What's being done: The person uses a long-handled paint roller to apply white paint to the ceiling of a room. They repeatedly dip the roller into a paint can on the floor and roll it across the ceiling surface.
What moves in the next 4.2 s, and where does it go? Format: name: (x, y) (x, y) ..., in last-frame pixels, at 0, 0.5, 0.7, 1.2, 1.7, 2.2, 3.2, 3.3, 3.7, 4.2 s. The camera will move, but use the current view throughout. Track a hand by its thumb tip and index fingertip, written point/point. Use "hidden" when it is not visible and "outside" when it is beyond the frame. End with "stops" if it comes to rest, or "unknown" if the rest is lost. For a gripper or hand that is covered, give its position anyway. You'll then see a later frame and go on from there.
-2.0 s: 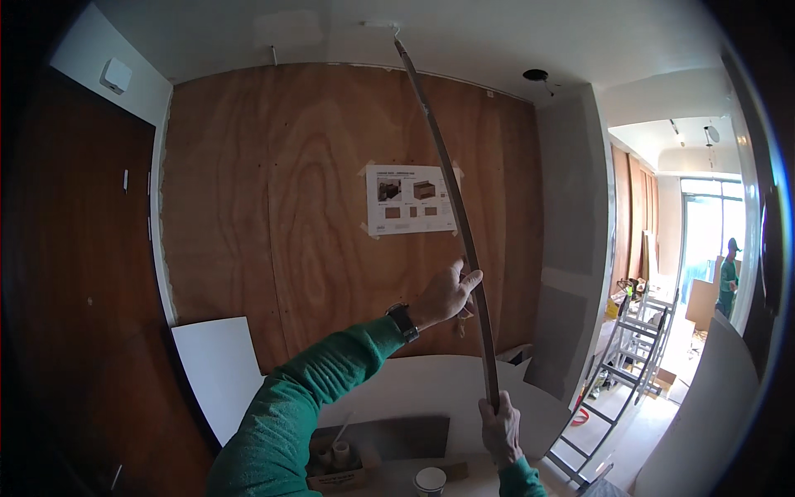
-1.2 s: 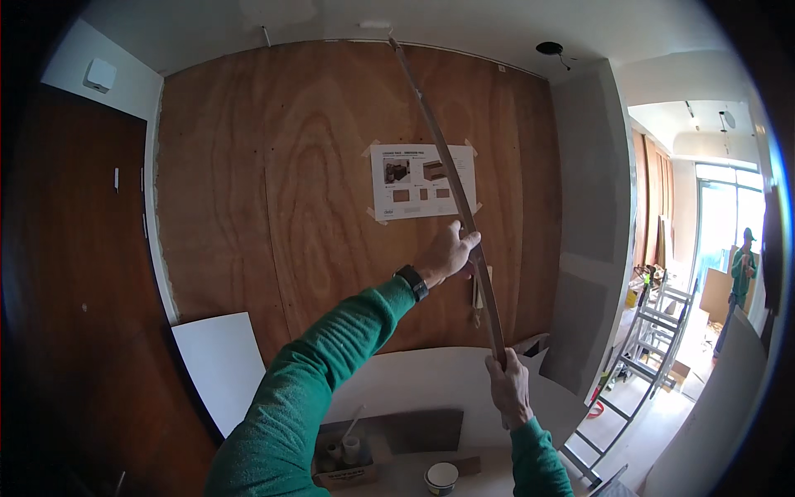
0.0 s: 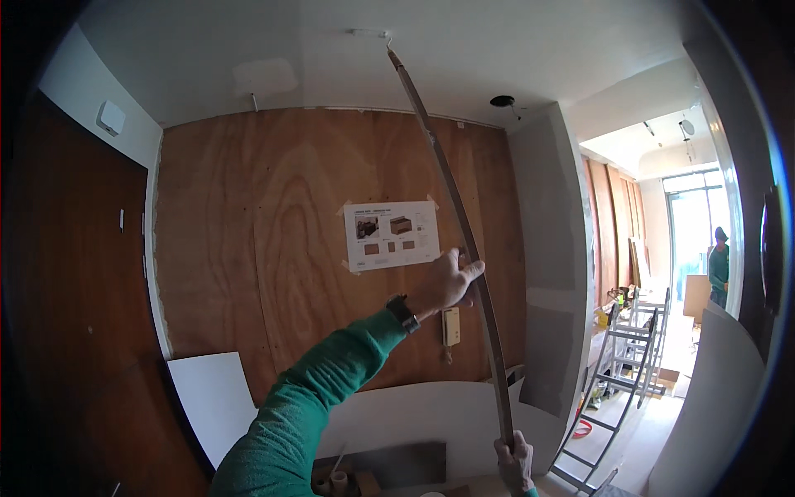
paint roller on a long wooden pole: (466, 230) (527, 223) (544, 221) (553, 230) (524, 226) (473, 242) (438, 248) (434, 248) (423, 316) (469, 451)
left hand: (480, 264)/(468, 259) (547, 299)/(526, 288) (563, 307)/(540, 286) (568, 307)/(548, 278) (538, 281)/(520, 268) (491, 296)/(478, 288) (458, 295)/(449, 289) (453, 294)/(447, 290) (424, 301)/(425, 307) (472, 450)/(470, 451)
right hand: (501, 442)/(503, 444) (526, 475)/(525, 475) (529, 479)/(530, 480) (525, 482)/(528, 482) (526, 465)/(532, 462) (501, 427)/(506, 431) (474, 361)/(477, 362) (475, 382)/(479, 383) outside outside

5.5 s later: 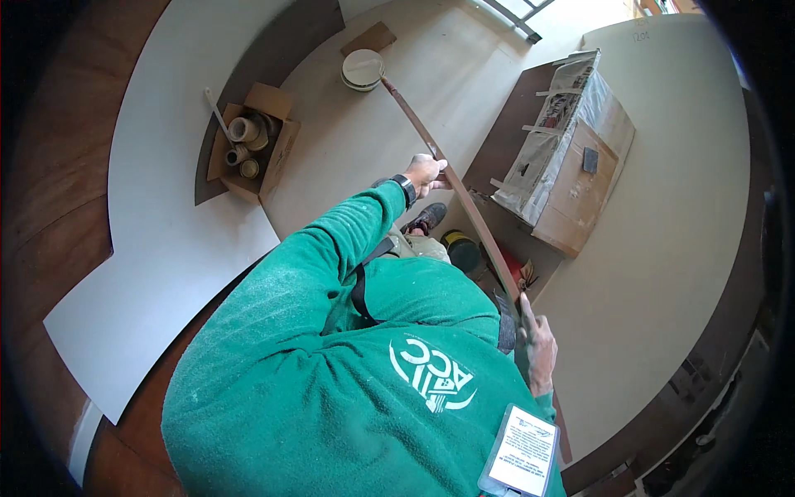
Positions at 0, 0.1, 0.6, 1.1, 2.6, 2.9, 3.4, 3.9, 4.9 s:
paint roller on a long wooden pole: (450, 173) (450, 170) (454, 157) (454, 149) (452, 181) (433, 199) (423, 198) (419, 198) (415, 212)
left hand: (445, 160)/(447, 162) (447, 157)/(449, 160) (445, 139)/(448, 141) (443, 128)/(447, 133) (446, 152)/(446, 160) (426, 166)/(426, 172) (420, 180)/(420, 185) (416, 177)/(414, 183) (423, 200)/(415, 201)
right hand: (524, 330)/(525, 296) (522, 314)/(522, 278) (512, 242)/(500, 208) (509, 228)/(502, 196) (515, 304)/(513, 265) (477, 338)/(484, 306) (463, 348)/(473, 318) (444, 333)/(456, 309) (440, 373)/(443, 365)

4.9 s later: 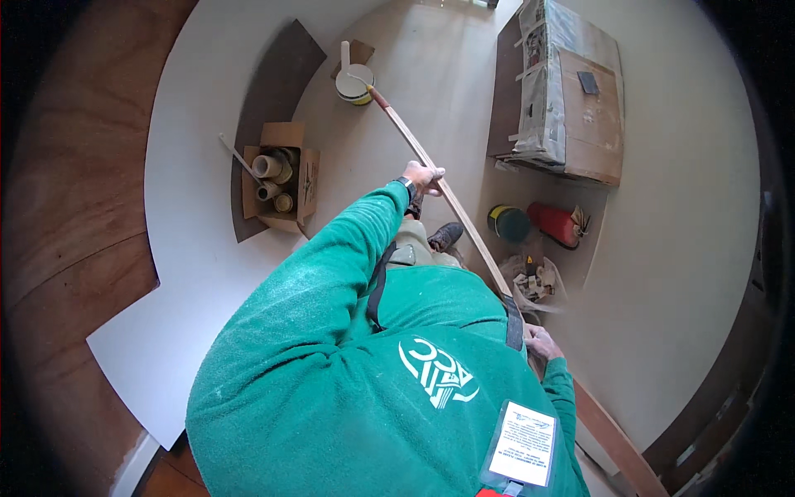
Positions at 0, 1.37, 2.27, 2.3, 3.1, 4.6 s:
paint roller on a long wooden pole: (441, 183) outside hidden hidden hidden hidden
left hand: (444, 170)/(438, 174) (473, 52)/(465, 8) unknown
right hand: (516, 344)/(517, 336) (495, 182)/(496, 173) (503, 212)/(493, 195) (505, 212)/(495, 195) (618, 227)/(612, 198) (601, 300)/(614, 270)

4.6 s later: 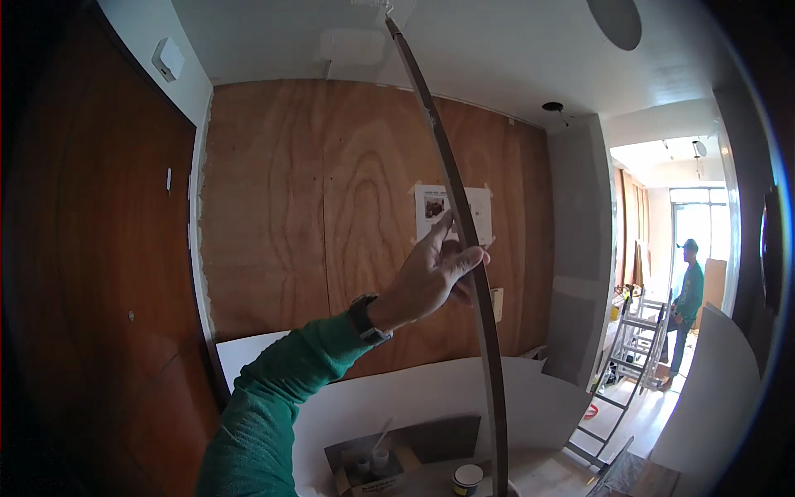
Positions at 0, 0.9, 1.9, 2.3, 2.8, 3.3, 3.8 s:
paint roller on a long wooden pole: (467, 230) (600, 203) (442, 247) (489, 213) (534, 204) (411, 241) (369, 247)
left hand: (479, 248)/(464, 210) (675, 236)/(592, 140) (438, 231)/(444, 221) (527, 319)/(492, 226) (596, 348)/(532, 196) (415, 243)/(427, 235) (372, 221)/(378, 227)
right hand: (488, 496)/(501, 480) outside outside/(479, 479) outside outside outside (395, 481)/(406, 447)

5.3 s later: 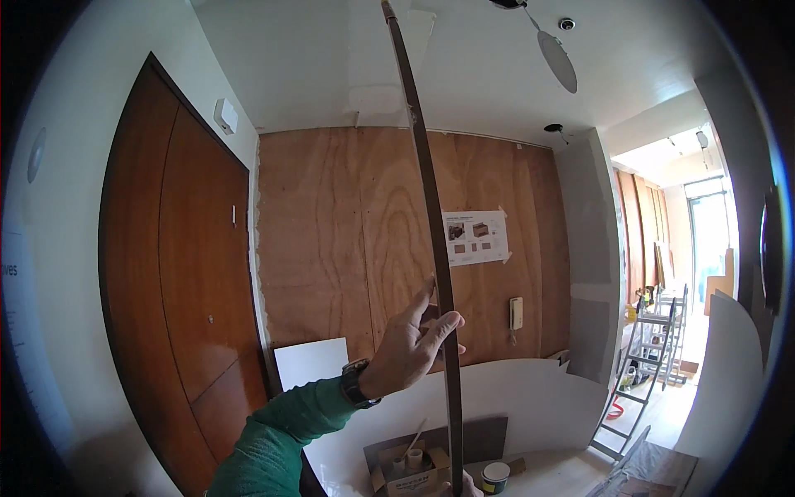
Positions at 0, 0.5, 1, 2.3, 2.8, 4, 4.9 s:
paint roller on a long wooden pole: (437, 242) (419, 250) (395, 254) (430, 255) (447, 246) (487, 241) (511, 242)
left hand: (453, 315)/(440, 280) (430, 289)/(431, 277) (400, 252)/(399, 258) (433, 241)/(431, 243) (462, 268)/(434, 246) (508, 294)/(472, 249) (532, 299)/(496, 248)
right hand: (443, 483)/(451, 467) (437, 473)/(444, 455) (414, 439)/(421, 418) (454, 408)/(458, 391) (468, 446)/(478, 428) (492, 477)/(502, 460) (510, 473)/(517, 457)

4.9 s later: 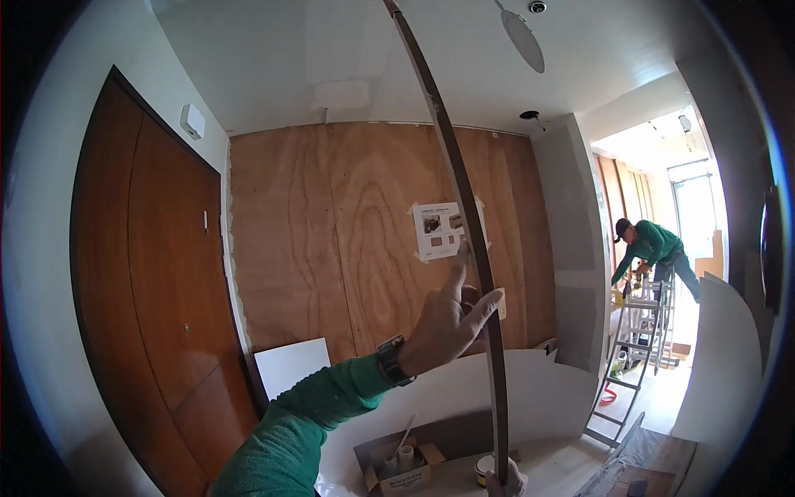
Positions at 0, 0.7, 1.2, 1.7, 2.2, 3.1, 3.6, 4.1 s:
paint roller on a long wooden pole: (476, 234) (439, 244) (427, 241) (446, 241) (486, 233) (471, 236) (444, 238) (466, 234)
left hand: (497, 295)/(457, 241) (452, 247)/(430, 223) (430, 229)/(424, 223) (457, 252)/(440, 234) (500, 279)/(468, 239) (480, 256)/(459, 230) (450, 231)/(446, 227) (478, 249)/(467, 233)
right hand: (492, 473)/(499, 456) (476, 438)/(483, 420) (468, 397)/(471, 379) (483, 430)/(488, 413) (500, 458)/(509, 442) (500, 433)/(505, 416) (484, 390)/(488, 376) (501, 418)/(504, 404)

